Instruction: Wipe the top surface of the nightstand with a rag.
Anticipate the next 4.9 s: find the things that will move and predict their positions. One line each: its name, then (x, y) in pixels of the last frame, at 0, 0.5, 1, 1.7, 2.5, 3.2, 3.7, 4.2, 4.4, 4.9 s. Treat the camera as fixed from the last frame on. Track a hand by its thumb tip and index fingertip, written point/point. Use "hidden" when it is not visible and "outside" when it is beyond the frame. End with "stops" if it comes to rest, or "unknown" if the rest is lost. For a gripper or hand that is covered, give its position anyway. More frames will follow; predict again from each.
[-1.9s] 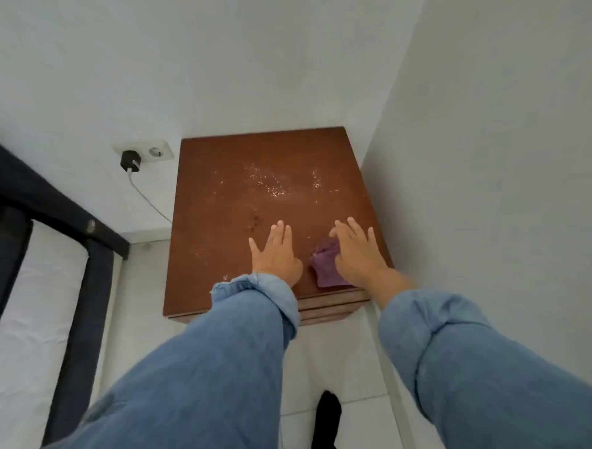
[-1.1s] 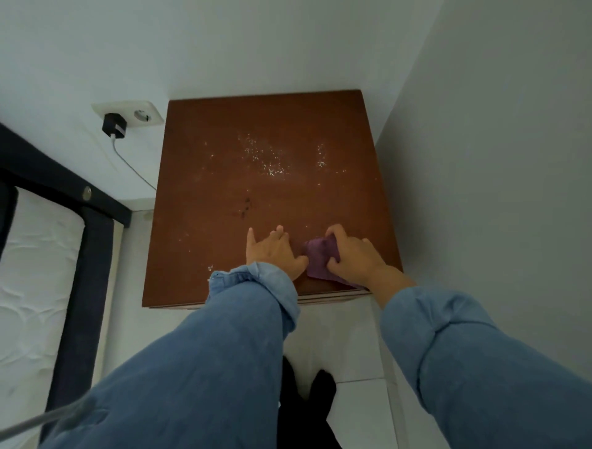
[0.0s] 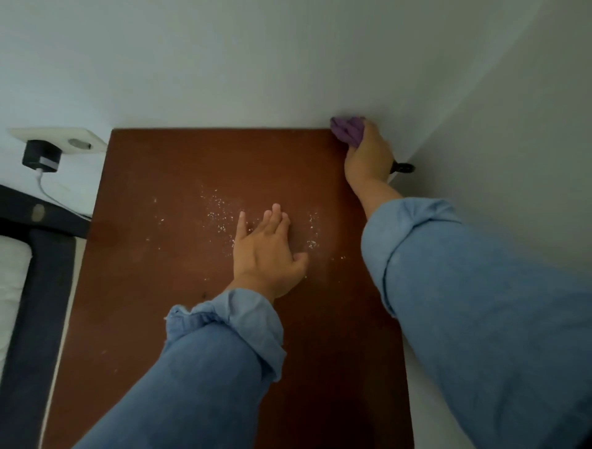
purple rag: (350, 131) (337, 222) (345, 354) (360, 444) (339, 142) (291, 216) (295, 376) (300, 421) (295, 317) (281, 142)
left hand: (302, 246)/(286, 206) (304, 248)/(286, 209) (303, 252)/(285, 212) (272, 258)/(266, 221) (256, 284)/(252, 248) (253, 283)/(251, 245) (255, 286)/(251, 246) (225, 296)/(222, 251) (191, 280)/(183, 237) (182, 275)/(180, 235)
right hand: (355, 143)/(354, 124) (352, 226)/(334, 202) (356, 353)/(334, 323) (362, 406)/(328, 397) (344, 146)/(360, 125) (306, 216)/(285, 203) (314, 359)/(292, 352) (317, 399)/(286, 373) (311, 302)/(313, 262) (291, 154)/(294, 124)

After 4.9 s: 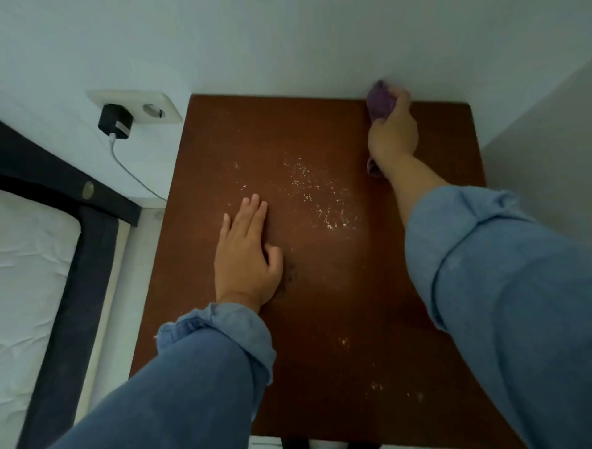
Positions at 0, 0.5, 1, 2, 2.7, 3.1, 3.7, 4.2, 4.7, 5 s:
purple rag: (379, 105) (327, 143) (331, 315) (332, 112) (282, 175) (297, 264) (308, 347) (285, 128) (255, 113) (243, 177)
left hand: (269, 240)/(264, 200) (268, 239)/(262, 198) (269, 240)/(261, 199) (265, 239)/(259, 198) (265, 243)/(261, 200) (264, 233)/(261, 195) (211, 247)/(204, 207) (200, 242)/(191, 207) (202, 242)/(193, 207) (195, 243)/(192, 209)
right hand: (383, 121)/(387, 90) (334, 150)/(320, 128) (342, 319)/(326, 305) (337, 121)/(333, 90) (294, 184)/(275, 159) (301, 278)/(289, 250) (314, 348)/(303, 303) (299, 135)/(290, 97) (250, 121)/(264, 92) (245, 185)/(250, 160)

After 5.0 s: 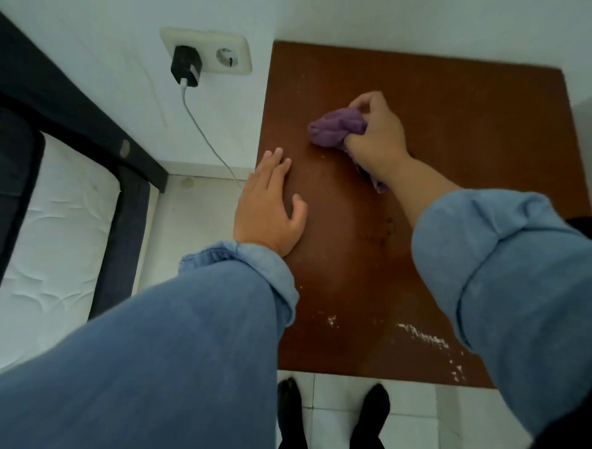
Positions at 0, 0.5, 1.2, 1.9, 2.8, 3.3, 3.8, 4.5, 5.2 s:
purple rag: (339, 130) (336, 291) (360, 99) (288, 56) (279, 154) (273, 192) (256, 329) (372, 322) (370, 98)
left hand: (296, 193)/(287, 159) (287, 195)/(286, 158) (281, 194)/(261, 151) (281, 195)/(261, 149) (295, 361)/(239, 273) (281, 368)/(241, 289) (276, 360)/(198, 289) (229, 282)/(223, 239) (287, 216)/(268, 176)
right hand: (342, 137)/(350, 111) (339, 299)/(348, 270) (375, 105)/(351, 67) (299, 67)/(274, 50) (292, 160)/(265, 149) (289, 203)/(264, 191) (276, 342)/(246, 338) (382, 287)/(363, 288) (384, 104)/(375, 74)

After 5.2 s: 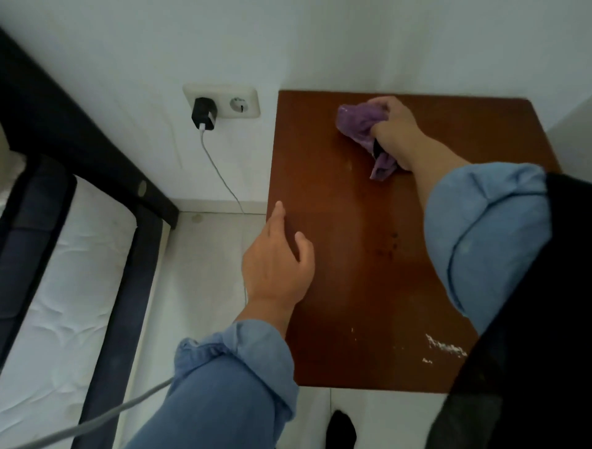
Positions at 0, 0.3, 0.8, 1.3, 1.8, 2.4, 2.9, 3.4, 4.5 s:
purple rag: (364, 130) (354, 165) (353, 324) (332, 363) (282, 203) (282, 361) (559, 370) outside (369, 348)
left hand: (300, 231)/(280, 198) (302, 231)/(280, 199) (302, 232)/(278, 204) (253, 323)/(246, 288) (242, 362)/(245, 310) (251, 407)/(259, 351) (363, 418)/(336, 345) (407, 393)/(376, 331) (261, 373)/(230, 341)
right hand: (377, 133)/(367, 110) (367, 166)/(351, 150) (370, 333)/(352, 309) (350, 364)/(330, 324) (287, 214)/(287, 178) (300, 370)/(277, 341) (583, 382)/outside outside (376, 375)/(381, 330)

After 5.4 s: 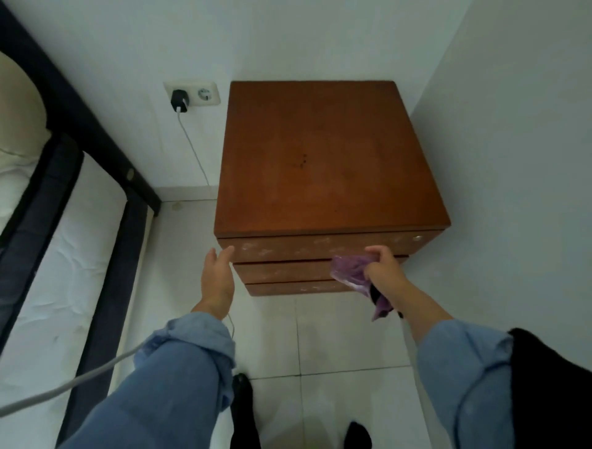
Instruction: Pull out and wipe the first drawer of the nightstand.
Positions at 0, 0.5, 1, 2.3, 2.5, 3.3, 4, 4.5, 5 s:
purple rag: (358, 277) (415, 250) (420, 261) (410, 258) (370, 259) (302, 265) (239, 264) (237, 245) (242, 251)
wooden drawer with a lock: (329, 246) (331, 244) (331, 258) (342, 277) (342, 277) (342, 277) (342, 272) (328, 250) (328, 249)
left hand: (229, 246)/(214, 247) (246, 238)/(236, 233) (244, 250)/(229, 244) (352, 298)/(338, 256) (348, 291)/(339, 254) (242, 285)/(223, 256) (216, 266)/(230, 261) (206, 257)/(217, 243) (207, 251)/(217, 238)
right hand: (368, 272)/(365, 251) (425, 252)/(434, 233) (432, 264)/(432, 245) (411, 276)/(412, 240) (368, 278)/(371, 242) (303, 285)/(311, 243) (254, 286)/(239, 247) (251, 255)/(230, 249) (258, 258)/(236, 256)

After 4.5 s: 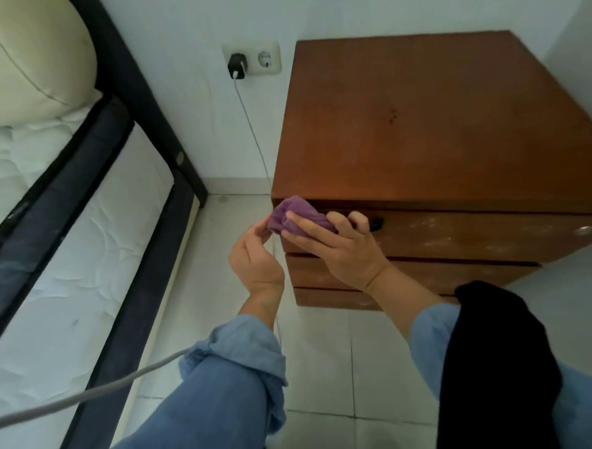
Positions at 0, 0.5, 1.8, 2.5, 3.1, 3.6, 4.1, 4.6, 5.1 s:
purple rag: (299, 218) (302, 230) (372, 250) (409, 242) (457, 225) (447, 260) (448, 267) (527, 230) (561, 242)
left hand: (256, 231)/(271, 214) (257, 225)/(271, 211) (342, 292)/(338, 256) (373, 293)/(370, 254) (404, 294)/(401, 255) (406, 295)/(401, 254) (424, 302)/(418, 255) (447, 300)/(437, 255) (461, 300)/(451, 255)
right hand: (316, 234)/(288, 223) (322, 243)/(293, 237) (381, 266)/(373, 246) (416, 252)/(412, 232) (464, 233)/(463, 214) (458, 264)/(448, 252) (458, 271)/(450, 257) (532, 242)/(528, 230) (569, 254)/(566, 237)

